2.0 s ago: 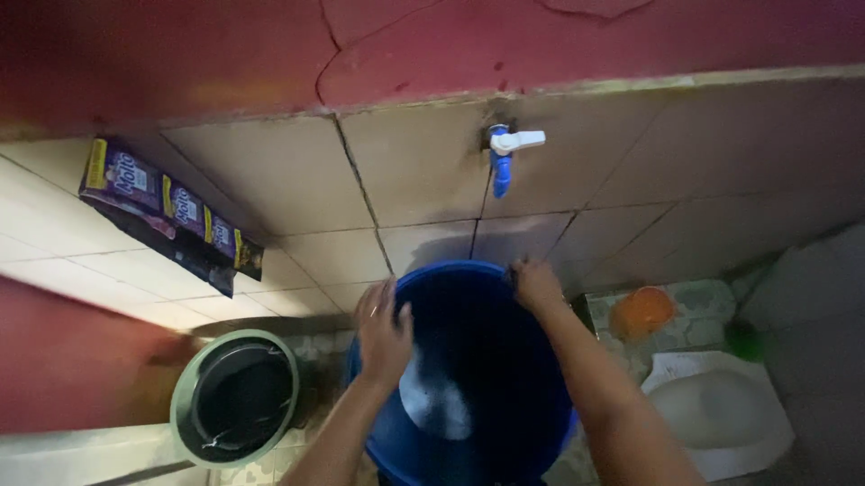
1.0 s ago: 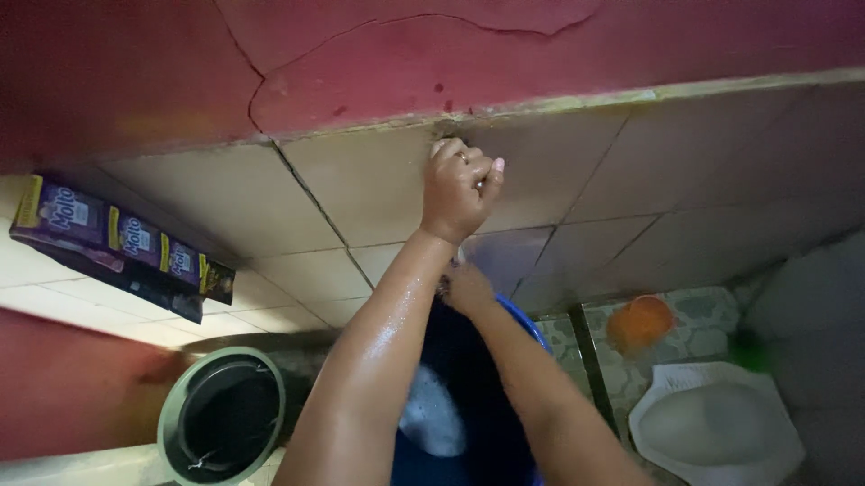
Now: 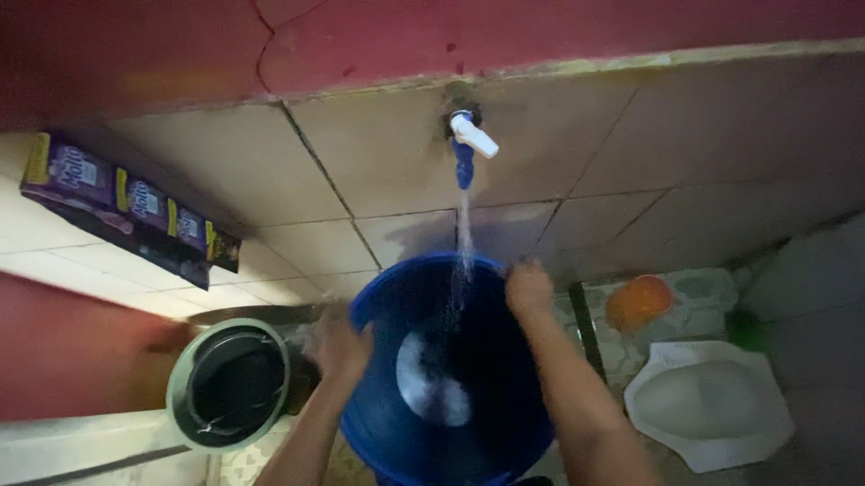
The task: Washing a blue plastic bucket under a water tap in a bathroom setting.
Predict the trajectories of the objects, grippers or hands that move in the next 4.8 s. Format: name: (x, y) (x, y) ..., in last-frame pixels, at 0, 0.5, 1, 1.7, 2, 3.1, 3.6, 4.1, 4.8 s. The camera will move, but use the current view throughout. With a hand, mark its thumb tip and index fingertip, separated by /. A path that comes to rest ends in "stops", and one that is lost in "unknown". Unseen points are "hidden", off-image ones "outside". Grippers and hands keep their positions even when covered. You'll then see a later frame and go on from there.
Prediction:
blue plastic bucket: (450, 371) (460, 369) (481, 375) (479, 371) (480, 370) (482, 375) stops
left hand: (371, 324)/(349, 305) (350, 340)/(341, 334) (392, 301)/(386, 296) (374, 332)/(367, 336) (370, 332)/(365, 335) (374, 334)/(365, 323) (374, 337)/(364, 322) (370, 339)/(362, 334) (373, 338)/(365, 329)
right hand: (517, 277)/(520, 280) (421, 268)/(413, 252) (558, 292)/(568, 285) (503, 268)/(506, 258) (412, 293)/(398, 272) (485, 245)/(493, 250) (414, 277)/(417, 275) (400, 282)/(403, 276) (396, 287)/(400, 280)

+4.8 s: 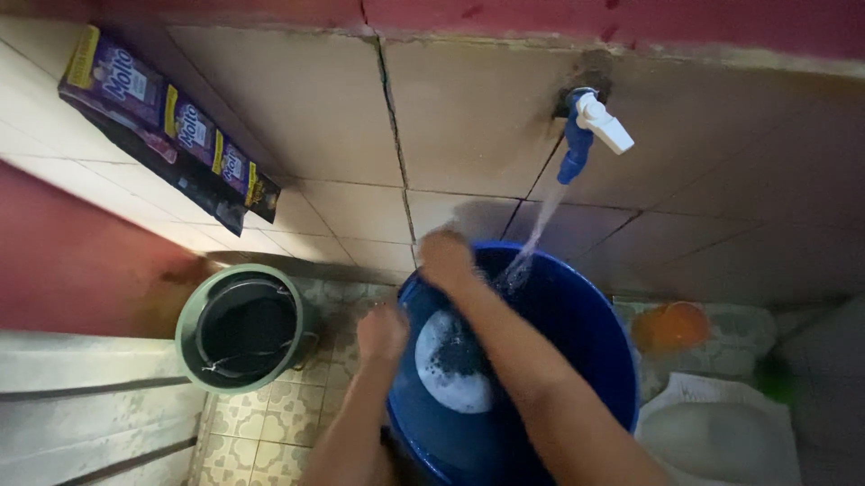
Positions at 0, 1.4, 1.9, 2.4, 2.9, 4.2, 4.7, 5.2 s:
right hand: (432, 260)/(437, 254) (516, 232)/(515, 244) (520, 241)/(525, 249) (413, 269)/(413, 262) (571, 257)/(576, 266) (446, 250)/(444, 249) (502, 247)/(535, 232) (506, 252)/(508, 242)

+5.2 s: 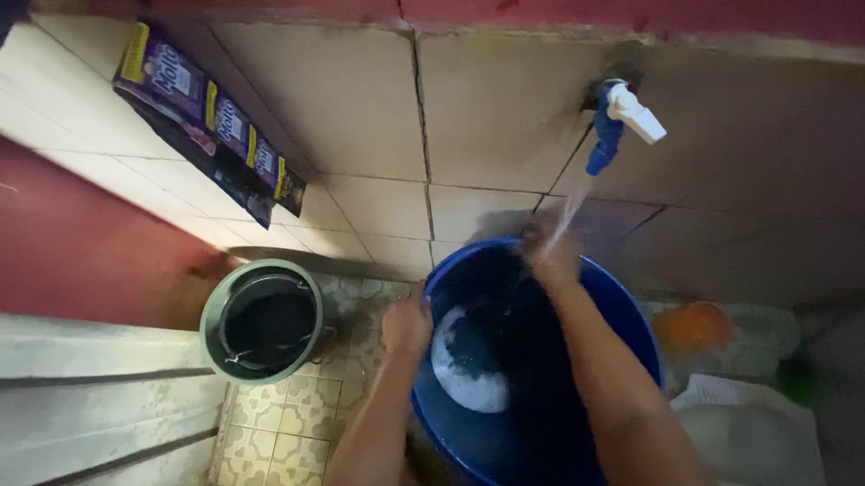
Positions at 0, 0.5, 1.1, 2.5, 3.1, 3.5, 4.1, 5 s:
blue plastic bucket: (535, 367) (532, 361) (534, 363) (530, 362) (529, 364) (519, 365) (508, 365) (518, 356)
white tap handle: (637, 115) (637, 115) (637, 115) (637, 115) (637, 115) (637, 115) (609, 117) (625, 110)
left hand: (426, 296)/(421, 283) (422, 300)/(420, 281) (423, 300)/(420, 296) (436, 286)/(432, 266) (571, 175)/(585, 186) (546, 210)/(543, 190) (608, 140)/(623, 109) (637, 126)/(644, 115)
right hand: (527, 247)/(530, 236) (465, 256)/(459, 243) (424, 277)/(429, 267) (617, 297)/(643, 300) (628, 299)/(642, 297) (615, 298)/(625, 295) (510, 239)/(514, 230) (521, 243)/(526, 227)

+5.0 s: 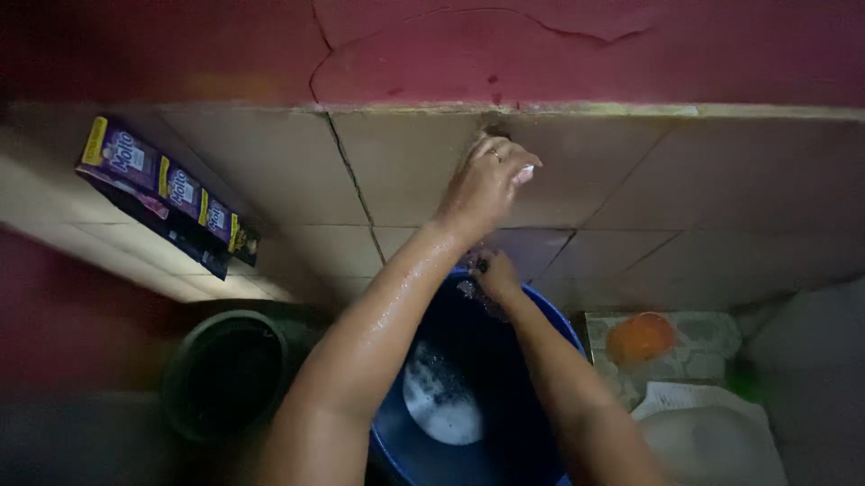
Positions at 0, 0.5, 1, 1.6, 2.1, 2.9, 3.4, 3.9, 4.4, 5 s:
blue plastic bucket: (476, 382) (476, 381) (475, 380) (476, 374) (482, 381) (480, 381) (467, 378) (446, 384) (447, 393) (439, 384)
white tap handle: (514, 165) (496, 156) stops
left hand: (529, 175)/(534, 166) (529, 159)/(494, 179) (465, 215)/(480, 208) (385, 321)/(366, 299) (378, 323)/(377, 315) (378, 325)/(378, 309) (370, 342)/(365, 330) (358, 363)/(326, 339) (372, 304)/(381, 286) (353, 315)/(365, 294)
right hand: (470, 272)/(473, 257) (474, 275)/(475, 255) (468, 257)/(475, 251) (512, 264)/(530, 255) (466, 268)/(467, 269) (498, 260)/(499, 268) (520, 269)/(529, 282) (498, 283)/(499, 277) (506, 278)/(510, 282) (546, 304)/(550, 302)

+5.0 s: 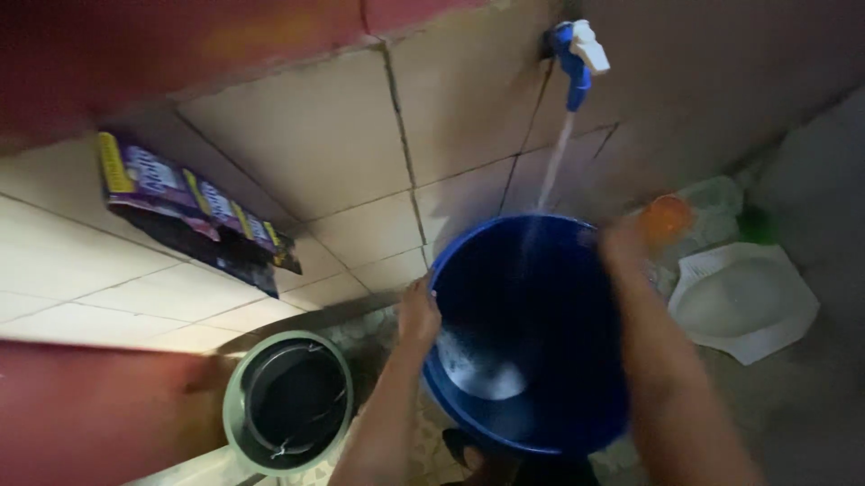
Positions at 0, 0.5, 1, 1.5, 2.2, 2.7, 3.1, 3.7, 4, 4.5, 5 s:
blue plastic bucket: (534, 335) (551, 341) (549, 337) (551, 336) (545, 335) (554, 326) (555, 325) (555, 324) (558, 326) (549, 331) (552, 323)
left hand: (428, 293)/(430, 269) (442, 290)/(442, 271) (438, 291)/(438, 273) (437, 288)/(435, 271) (442, 336)/(428, 318) (453, 293)/(438, 256) (443, 287)/(445, 259) stops
right hand: (607, 223)/(609, 220) (536, 221)/(539, 221) (632, 265)/(637, 250) (505, 228)/(497, 226) (560, 218)/(550, 207) (485, 222)/(474, 215) (598, 225)/(605, 216) (582, 214)/(573, 203) (606, 211)/(605, 223) (563, 215)/(562, 216) (583, 213)/(585, 210)

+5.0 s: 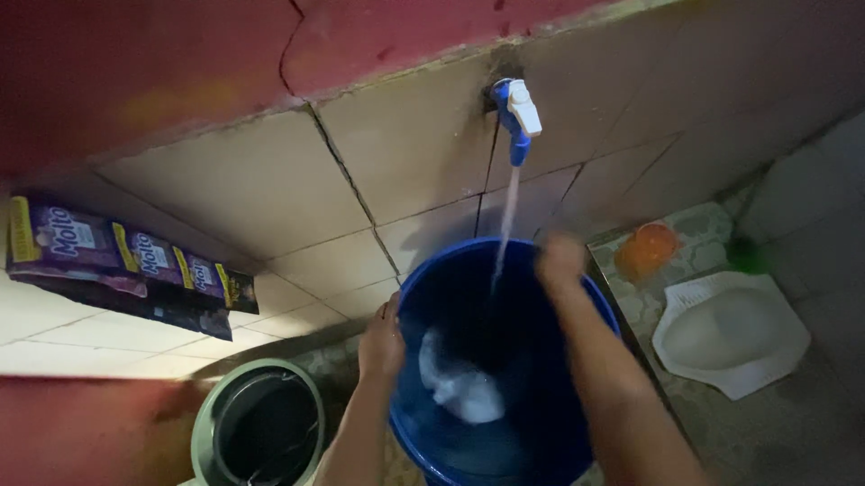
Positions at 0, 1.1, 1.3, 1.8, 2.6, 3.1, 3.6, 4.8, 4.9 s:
left hand: (392, 324)/(397, 294) (406, 380)/(387, 350) (422, 390)/(378, 362) (400, 308)/(395, 289) (400, 308)/(398, 287) (403, 306)/(401, 286) (404, 304)/(399, 284) (392, 355)/(384, 335) (394, 354)/(384, 330)
right hand: (548, 249)/(550, 245) (558, 251)/(557, 244) (483, 248)/(480, 243) (575, 273)/(573, 264) (556, 256)/(556, 248) (513, 248)/(518, 239) (564, 258)/(570, 256) (583, 298)/(590, 292) (597, 303)/(603, 298)

